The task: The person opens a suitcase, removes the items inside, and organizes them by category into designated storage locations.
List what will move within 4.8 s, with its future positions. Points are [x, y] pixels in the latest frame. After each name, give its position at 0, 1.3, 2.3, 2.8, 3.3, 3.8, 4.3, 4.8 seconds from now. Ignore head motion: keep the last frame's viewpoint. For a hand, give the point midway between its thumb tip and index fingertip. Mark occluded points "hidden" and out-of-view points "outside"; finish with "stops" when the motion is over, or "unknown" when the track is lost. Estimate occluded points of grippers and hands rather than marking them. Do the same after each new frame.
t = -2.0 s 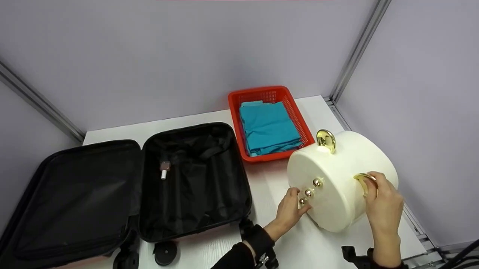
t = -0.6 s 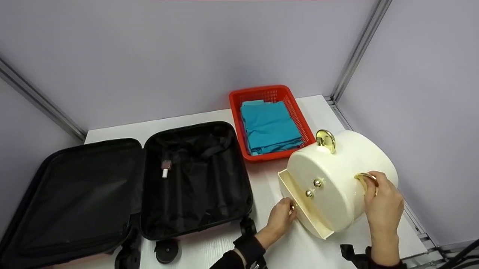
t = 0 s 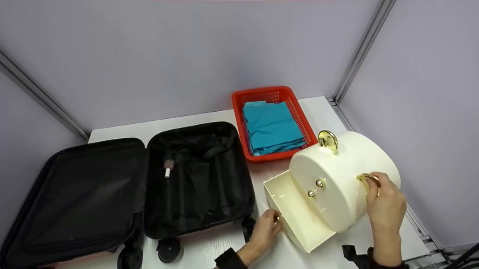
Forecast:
pink nail polish bottle with white cap: [168, 167] [168, 167] hidden hidden hidden hidden [169, 169] [193, 156]
left hand: [280, 219] [271, 230] [188, 149] [171, 156] [171, 165] [169, 167] [170, 169] [195, 160]

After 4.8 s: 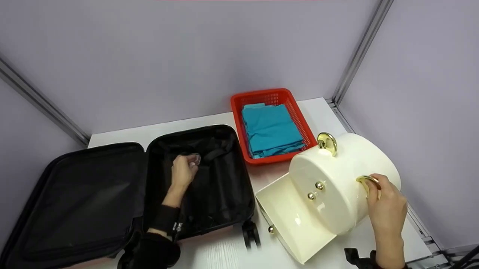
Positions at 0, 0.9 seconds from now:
pink nail polish bottle with white cap: [192, 160] [282, 181]
left hand: [194, 164] [274, 186]

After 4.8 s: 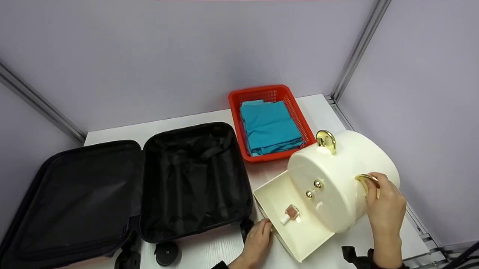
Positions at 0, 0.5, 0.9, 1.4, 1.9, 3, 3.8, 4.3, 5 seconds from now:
cream drawer with gold knob: [289, 217] [291, 215] [296, 212] [300, 208] [304, 205] stops
left hand: [270, 226] [272, 223] [282, 218] [290, 209] [296, 204] [302, 201] [286, 212] [243, 216] [225, 224]
right hand: [368, 178] [368, 178] [367, 178] [367, 177] [367, 178] [367, 178] [369, 175] [345, 174] [314, 170]

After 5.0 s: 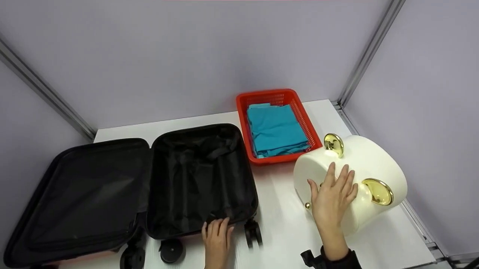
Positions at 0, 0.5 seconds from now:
right hand: [321, 172] [331, 171]

